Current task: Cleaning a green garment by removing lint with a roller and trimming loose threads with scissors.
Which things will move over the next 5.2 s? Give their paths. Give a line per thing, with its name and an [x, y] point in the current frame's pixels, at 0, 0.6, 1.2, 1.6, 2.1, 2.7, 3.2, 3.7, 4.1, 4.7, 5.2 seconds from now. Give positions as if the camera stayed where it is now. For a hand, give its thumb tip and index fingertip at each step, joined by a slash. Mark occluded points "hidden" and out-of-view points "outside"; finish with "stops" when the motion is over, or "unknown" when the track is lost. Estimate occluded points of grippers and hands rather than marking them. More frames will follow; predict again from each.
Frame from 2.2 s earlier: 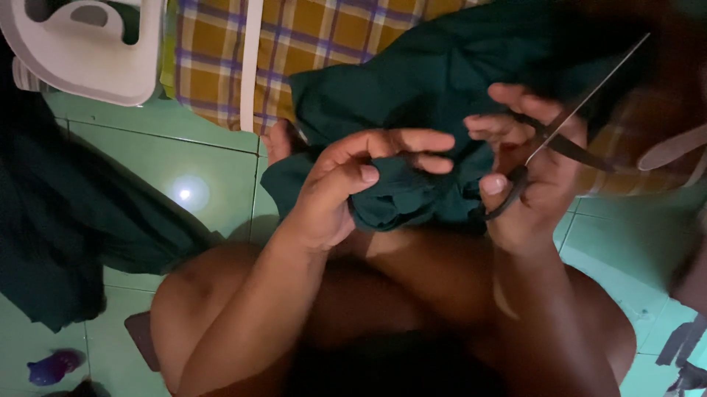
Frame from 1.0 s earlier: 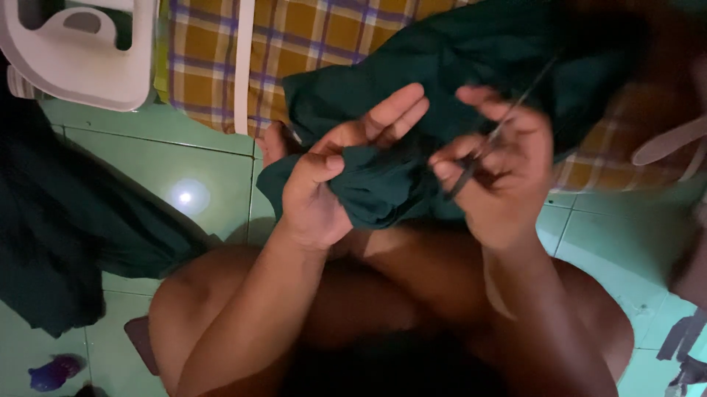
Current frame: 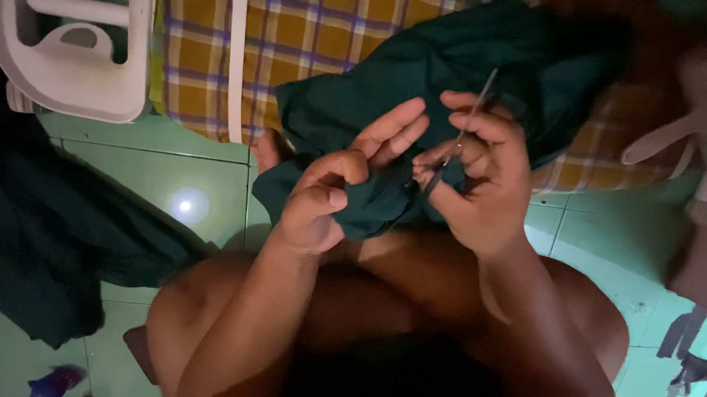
dark green garment: [431, 99] [448, 128] [446, 126] [419, 125] [405, 109] [414, 87] [414, 87] [414, 87] [414, 87] [413, 132] [420, 138]
black-handled scissors: [460, 140] [560, 112] [662, 84] [524, 100] [495, 107] [502, 116] [441, 156] [584, 86] [551, 100] [480, 121] [545, 107]
left hand: [344, 192]/[344, 203] [288, 166]/[298, 178] [306, 166]/[307, 182] [318, 137]/[331, 148] [344, 132]/[341, 144] [384, 148]/[371, 121] [426, 178]/[431, 177] [281, 109]/[276, 110] [348, 159]/[349, 144] [399, 204]/[393, 173] [362, 184]/[358, 194]
right hand: [418, 171]/[460, 123] [675, 92]/outside outside/[667, 43] [490, 137]/[505, 78] [481, 152]/[460, 94] [551, 151]/[458, 91] [470, 211]/[397, 117] [607, 91]/[594, 47] [506, 110]/[543, 63] [438, 171]/[462, 117] [486, 158]/[523, 98]

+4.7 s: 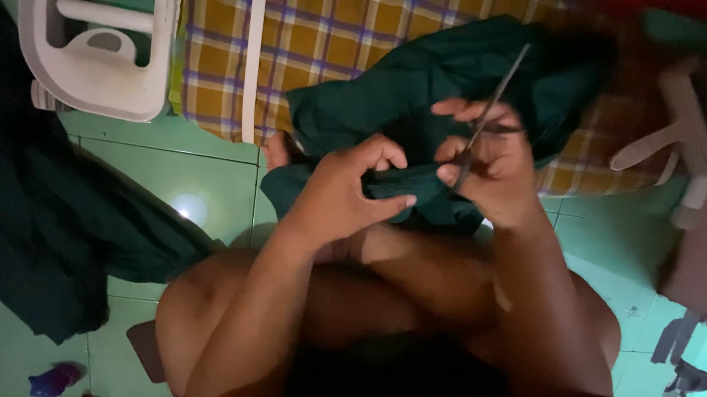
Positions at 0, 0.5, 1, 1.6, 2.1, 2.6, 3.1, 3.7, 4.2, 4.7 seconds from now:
dark green garment: [420, 132] [427, 136] [424, 136] [431, 129] [424, 128] [423, 116] [425, 111] [433, 113] [425, 115] [434, 111]
black-handled scissors: [481, 126] [539, 113] [541, 118] [572, 110] [562, 102] [543, 102] [556, 95] [577, 89] hidden hidden
left hand: [404, 202]/[400, 172] [371, 181]/[367, 190] [359, 175]/[359, 175] [338, 138]/[342, 146] [348, 167]/[361, 143] [319, 141]/[294, 93] [332, 152]/[312, 116] [340, 144]/[303, 72] [346, 137]/[310, 73] [314, 125]/[277, 67]
right hand: [441, 172]/[464, 122] [486, 159]/[519, 105] [493, 166]/[527, 108] [554, 106]/[571, 85] [520, 124]/[568, 78] [504, 119]/[550, 80] [513, 118]/[568, 81] [569, 95]/[631, 81] [550, 119]/[554, 119] [590, 111]/[615, 98]

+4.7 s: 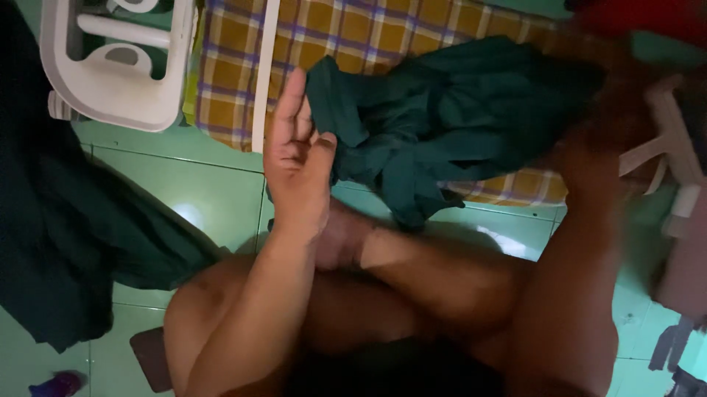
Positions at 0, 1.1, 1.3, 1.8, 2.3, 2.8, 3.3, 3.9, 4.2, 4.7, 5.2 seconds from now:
dark green garment: [442, 121] [459, 127] [442, 128] [461, 190] [489, 340] outside outside outside outside outside outside
left hand: [328, 135]/[295, 80] [347, 137]/[326, 84] [371, 151]/[358, 95] [398, 252]/[418, 236] [359, 348]/[366, 331] outside outside outside outside outside outside
right hand: [584, 123]/[607, 111] [626, 63]/[661, 69] [568, 133]/[567, 101] [432, 254]/[430, 254] outside outside outside outside outside outside outside

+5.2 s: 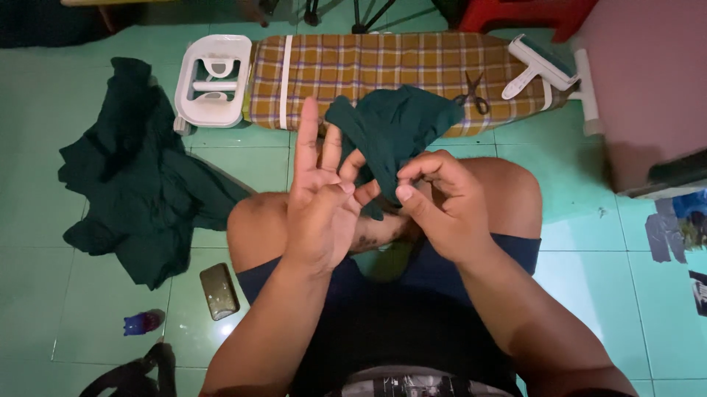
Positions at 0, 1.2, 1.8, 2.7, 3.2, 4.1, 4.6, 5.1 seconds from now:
dark green garment: [392, 132] [391, 132] [394, 130] [384, 119] [382, 110] [393, 107] stops
left hand: [354, 182]/[309, 108] [353, 185]/[323, 120] [401, 204]/[387, 149] [379, 172]/[380, 165] [375, 150]/[376, 146] [368, 114]/[368, 116] [372, 124]/[370, 120] [373, 130]/[371, 121]
right hand: [401, 187]/[404, 177] [404, 178]/[403, 183] [409, 176]/[408, 181] [401, 155]/[399, 166] [403, 132]/[400, 142] [486, 83]/[483, 85] [463, 108]/[484, 103] [458, 110]/[477, 116]

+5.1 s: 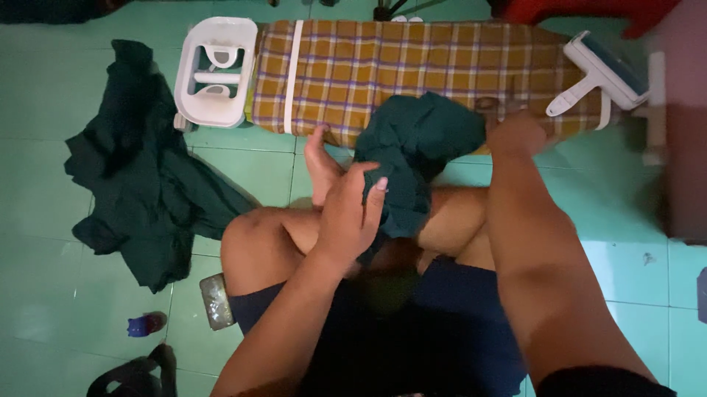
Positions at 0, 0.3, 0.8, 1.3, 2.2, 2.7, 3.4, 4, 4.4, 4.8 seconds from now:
dark green garment: [407, 154] [407, 155] [411, 164] [406, 175] [400, 147] [396, 149] [392, 166] [385, 173] [388, 161] [386, 163]
black-handled scissors: [503, 105] [496, 107] [474, 75] [455, 85] [373, 149] [382, 146] [500, 105] [491, 98] stops
left hand: [380, 180]/[379, 166] [378, 184]/[378, 171] [382, 179]/[379, 163] [374, 172]/[373, 158] [349, 141]/[353, 133] [356, 141]/[359, 132] [334, 144]/[338, 127] [324, 151]/[336, 145] [329, 185]/[336, 179] [383, 230]/[361, 197]
right hand: [492, 120]/[515, 127] [500, 123]/[511, 127] [495, 82]/[468, 76] [438, 114]/[440, 99] [370, 181]/[381, 162] [376, 168]/[389, 161] [492, 109]/[501, 117] [418, 119]/[410, 121] [380, 175]/[387, 159] [396, 183]/[394, 191]

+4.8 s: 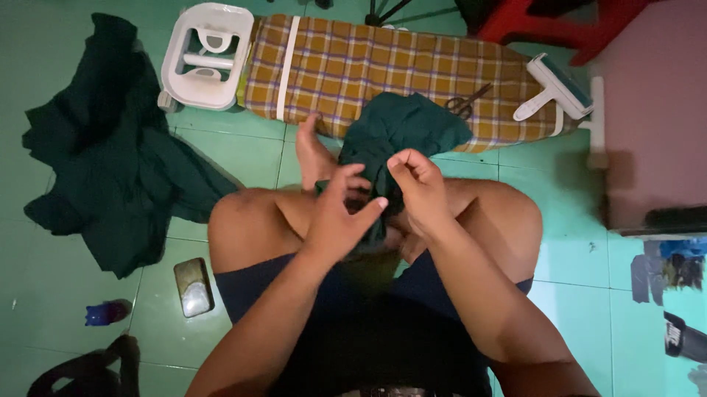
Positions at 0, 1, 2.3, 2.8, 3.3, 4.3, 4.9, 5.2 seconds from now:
dark green garment: [384, 141] [373, 180] [381, 171] [389, 173] [392, 176] [390, 167] stops
left hand: [382, 200]/[361, 170] [328, 192]/[333, 193] [306, 193]/[293, 190] [299, 189]/[286, 186] [303, 194]/[294, 187] [286, 178]/[283, 165] [297, 170]/[296, 158] [296, 172]/[297, 161]
right hand: [392, 160]/[390, 167] [439, 177]/[432, 169] [444, 169]/[442, 159] [477, 172]/[471, 164] [471, 184]/[470, 164] [472, 173]/[481, 140] [485, 170]/[498, 136] [491, 171]/[493, 143]

